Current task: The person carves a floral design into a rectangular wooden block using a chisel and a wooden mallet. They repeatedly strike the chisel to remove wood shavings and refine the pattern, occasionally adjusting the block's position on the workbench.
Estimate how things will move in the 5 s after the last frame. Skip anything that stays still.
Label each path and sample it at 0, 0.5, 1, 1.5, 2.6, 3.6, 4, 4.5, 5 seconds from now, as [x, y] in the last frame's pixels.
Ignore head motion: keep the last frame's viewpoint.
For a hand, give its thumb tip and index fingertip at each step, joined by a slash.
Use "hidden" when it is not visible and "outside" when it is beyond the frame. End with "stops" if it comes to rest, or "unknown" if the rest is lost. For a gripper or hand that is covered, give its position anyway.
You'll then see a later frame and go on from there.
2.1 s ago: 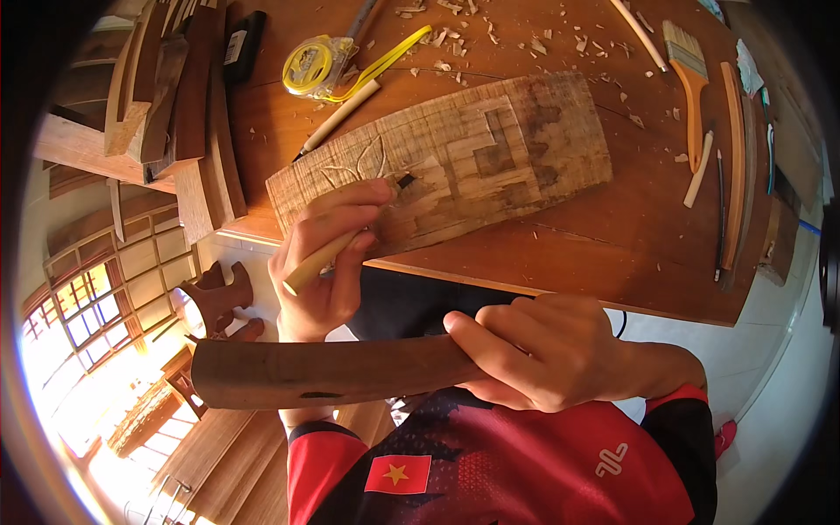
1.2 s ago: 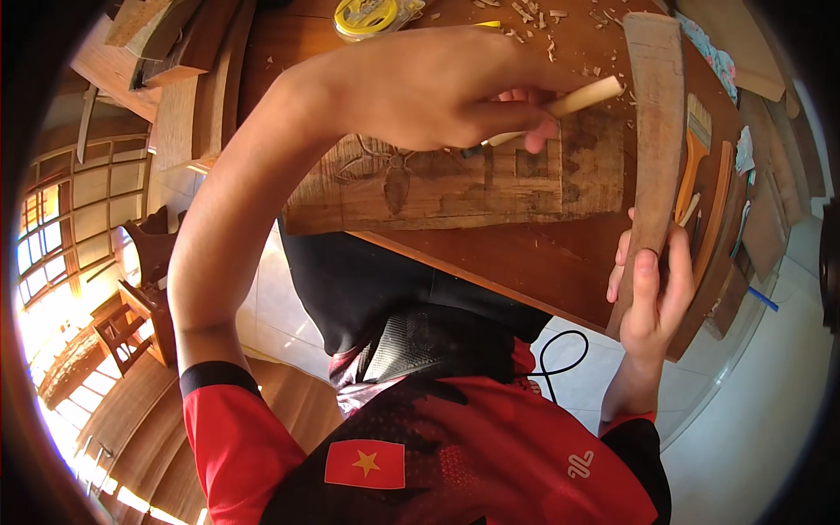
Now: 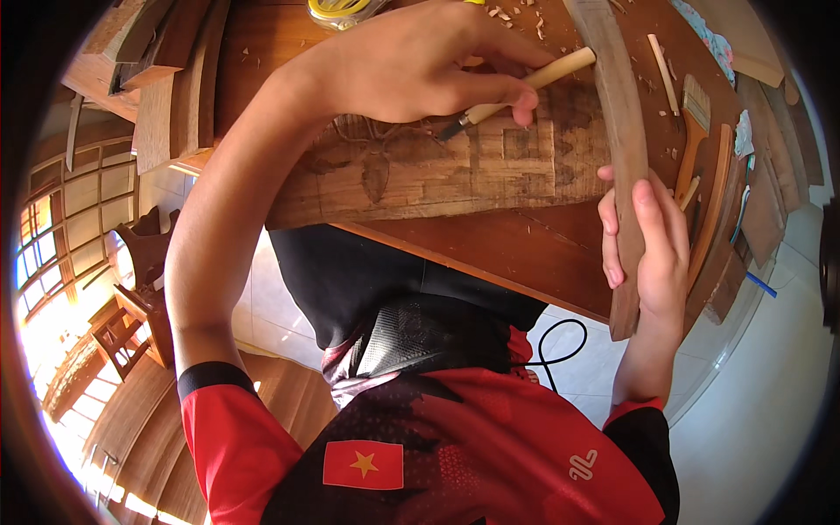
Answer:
wood-handled carving chisel: [518, 91] [444, 58] [297, 90] [284, 96] [336, 70] [555, 115] [554, 116] [550, 121] [542, 120]
long dark wooden mallet stick: [627, 157] [617, 138] [497, 95] [434, 73] [615, 98] [676, 188] [690, 233] [640, 227] [645, 224]
left hand: [537, 104]/[553, 101] [456, 36]/[482, 30] [290, 88]/[315, 55] [278, 96]/[308, 57] [364, 87]/[379, 50] [553, 117]/[598, 118] [537, 119]/[579, 116] [556, 130]/[588, 142] [546, 122]/[578, 126]
right hand: [648, 177]/[601, 173] [639, 164]/[589, 160] [480, 164]/[487, 104] [461, 148]/[469, 87] [591, 138]/[603, 106] [650, 256]/[642, 218] [674, 286]/[644, 247] [635, 278]/[605, 250] [644, 272]/[609, 246]

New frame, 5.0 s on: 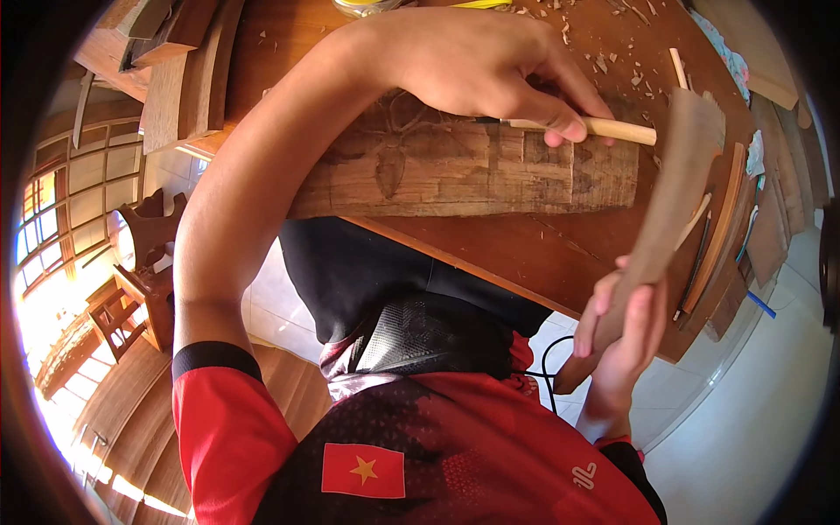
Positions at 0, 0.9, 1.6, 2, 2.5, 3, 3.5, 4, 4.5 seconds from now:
wood-handled carving chisel: [568, 126] [558, 120] [545, 121] [539, 123] [535, 110] [404, 27] [269, 95] [264, 125] [321, 116]
long dark wooden mallet stick: [659, 239] [685, 236] [687, 235] [641, 220] [657, 214] [622, 142] [481, 72] [481, 75] [438, 67]
left hand: [574, 128]/[603, 135] [571, 133]/[595, 113] [561, 131]/[600, 118] [544, 129]/[576, 106] [542, 106]/[573, 92] [390, 43]/[415, 19] [265, 99]/[274, 74] [265, 137]/[273, 103] [312, 127]/[323, 102]
right hand: [655, 286]/[622, 258] [687, 263]/[654, 239] [696, 267]/[659, 236] [650, 257]/[609, 238] [667, 249]/[626, 228] [634, 204]/[603, 183] [456, 126]/[493, 61] [459, 124]/[495, 62] [442, 132]/[458, 54]

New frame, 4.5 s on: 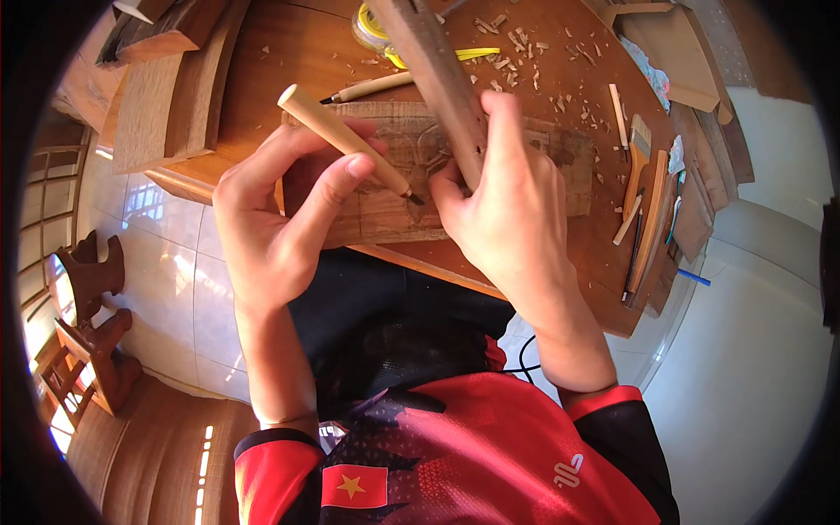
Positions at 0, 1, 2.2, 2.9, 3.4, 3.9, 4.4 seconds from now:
wood-handled carving chisel: [352, 147] [350, 144] [557, 159] [569, 172] [551, 159] [543, 158] [532, 155]
long dark wooden mallet stick: [455, 112] [495, 97] [640, 210] [635, 245] [615, 237] [597, 237] [592, 240]
left hand: [347, 157]/[350, 133] [355, 148]/[354, 125] [569, 171]/[570, 159] [581, 183]/[588, 177] [571, 170]/[575, 159] [569, 166]/[565, 156] [559, 161]/[548, 152]
right hand: [451, 167]/[477, 103] [477, 119]/[506, 78] [628, 248]/[622, 222] [613, 279]/[584, 263] [626, 270]/[591, 258] [623, 263]/[588, 254] [615, 259]/[581, 254]

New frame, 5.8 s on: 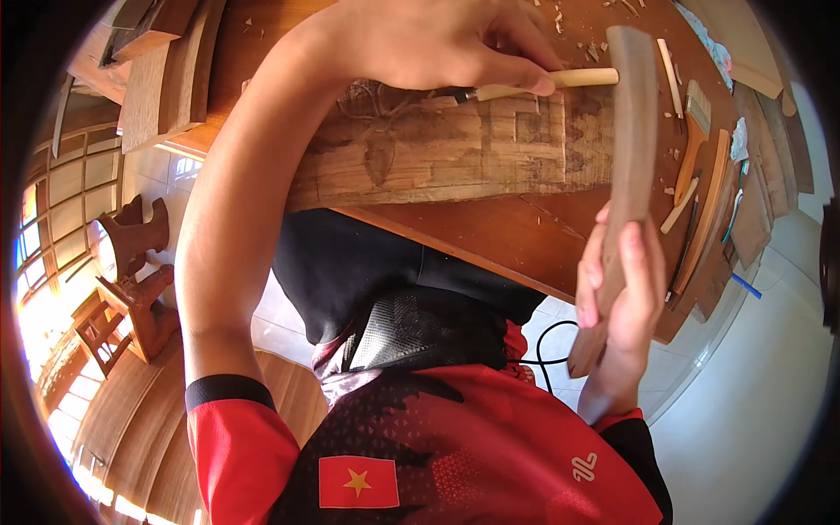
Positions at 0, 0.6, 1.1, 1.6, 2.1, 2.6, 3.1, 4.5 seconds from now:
wood-handled carving chisel: [535, 85] [537, 88] [500, 45] [485, 31] [361, 51] [296, 96] [298, 105] [302, 49]
long dark wooden mallet stick: [631, 197] [637, 189] [628, 164] [671, 141] [524, 96] [439, 57] [386, 48] [671, 68]
left hand: [561, 92]/[567, 79] [551, 83]/[558, 70] [513, 45]/[518, 27] [481, 33]/[468, 32] [373, 72]/[399, 67] [294, 97]/[331, 90] [287, 105]/[323, 99] [315, 46]/[342, 43]
right hand: [659, 223]/[615, 209] [666, 204]/[618, 195] [652, 159]/[602, 168] [674, 99]/[614, 118] [479, 121]/[509, 74] [435, 120]/[466, 68] [431, 131]/[458, 78] [603, 53]/[628, 50]

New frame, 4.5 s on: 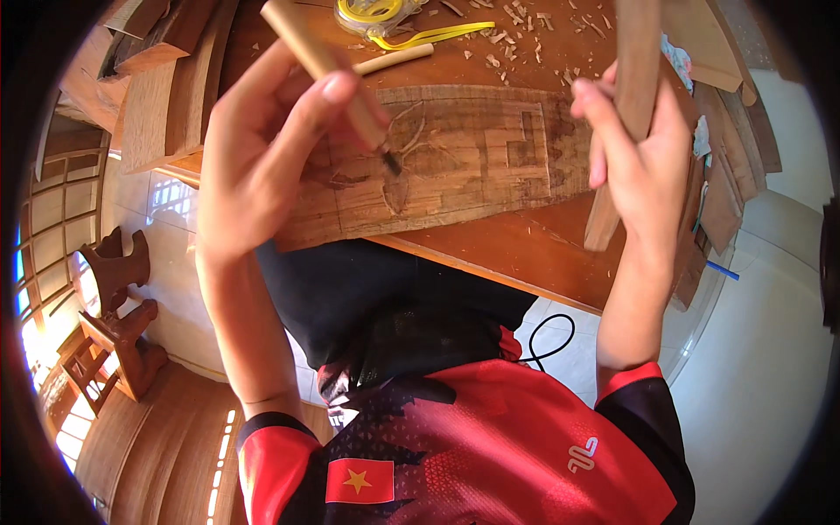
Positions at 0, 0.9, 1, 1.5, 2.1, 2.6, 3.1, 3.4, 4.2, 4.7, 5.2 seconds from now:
wood-handled carving chisel: [335, 83] [368, 182] [372, 187] [399, 172] hidden hidden hidden [414, 168] [366, 192] [364, 171] [400, 197]
long dark wooden mallet stick: [635, 92] [628, 136] [623, 136] [560, 103] [522, 140] [550, 139] [474, 179] [434, 242] [411, 314] [434, 276] [403, 285]
left hand: [355, 83]/[365, 79] [404, 172]/[379, 151] [407, 172]/[379, 153] [431, 165]/[425, 151] [407, 151]/[416, 127] [429, 142]/[430, 118] [410, 155]/[404, 140] [404, 178]/[409, 157] [384, 180]/[357, 169] [400, 162]/[384, 146] [428, 181]/[432, 160]
right hand: [580, 85]/[599, 78] [589, 186]/[600, 171] [586, 190]/[597, 175] [598, 215]/[599, 186] [636, 301]/[649, 224] [640, 288]/[660, 215] [558, 287]/[583, 231] [518, 320]/[545, 264] [471, 353]/[488, 306] [498, 332]/[517, 285] [484, 341]/[521, 278]

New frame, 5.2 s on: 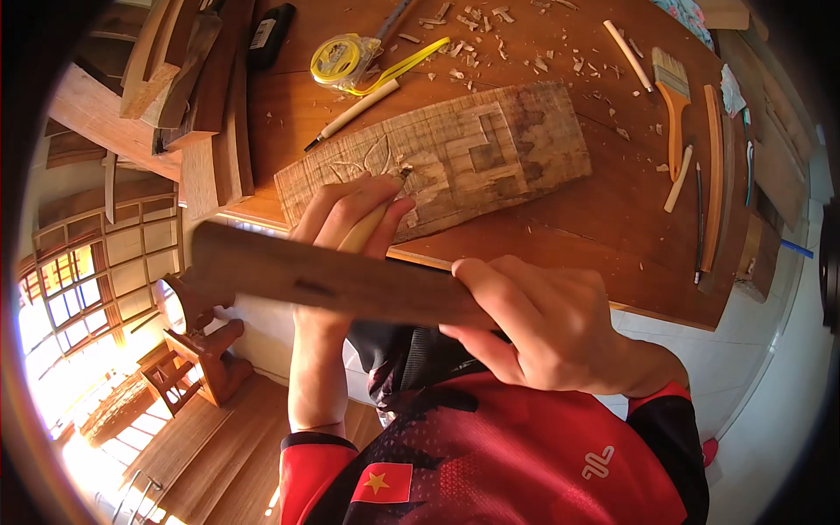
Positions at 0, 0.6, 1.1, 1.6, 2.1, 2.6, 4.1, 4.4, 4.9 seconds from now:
wood-handled carving chisel: [371, 219] [370, 230] [352, 212] [302, 182] [342, 203] [382, 225] [320, 201] [318, 209] [313, 215]
long dark wooden mallet stick: [361, 286] [369, 332] [388, 304] [438, 214] [379, 199] [367, 296] [348, 115] [339, 154] [332, 161]
left hand: [400, 202]/[388, 186] [395, 216]/[390, 195] [366, 198]/[363, 185] [362, 178]/[357, 166] [401, 187]/[399, 168] [399, 213]/[400, 201] [334, 186]/[349, 185] [338, 200]/[353, 202] [333, 206]/[353, 209]
right hand: [453, 337]/[463, 275] [457, 347]/[462, 300] [454, 344]/[466, 296] [506, 291]/[520, 249] [503, 283]/[513, 222] [459, 323]/[473, 274] [421, 157]/[398, 94] [421, 158]/[394, 125] [416, 166]/[393, 139]

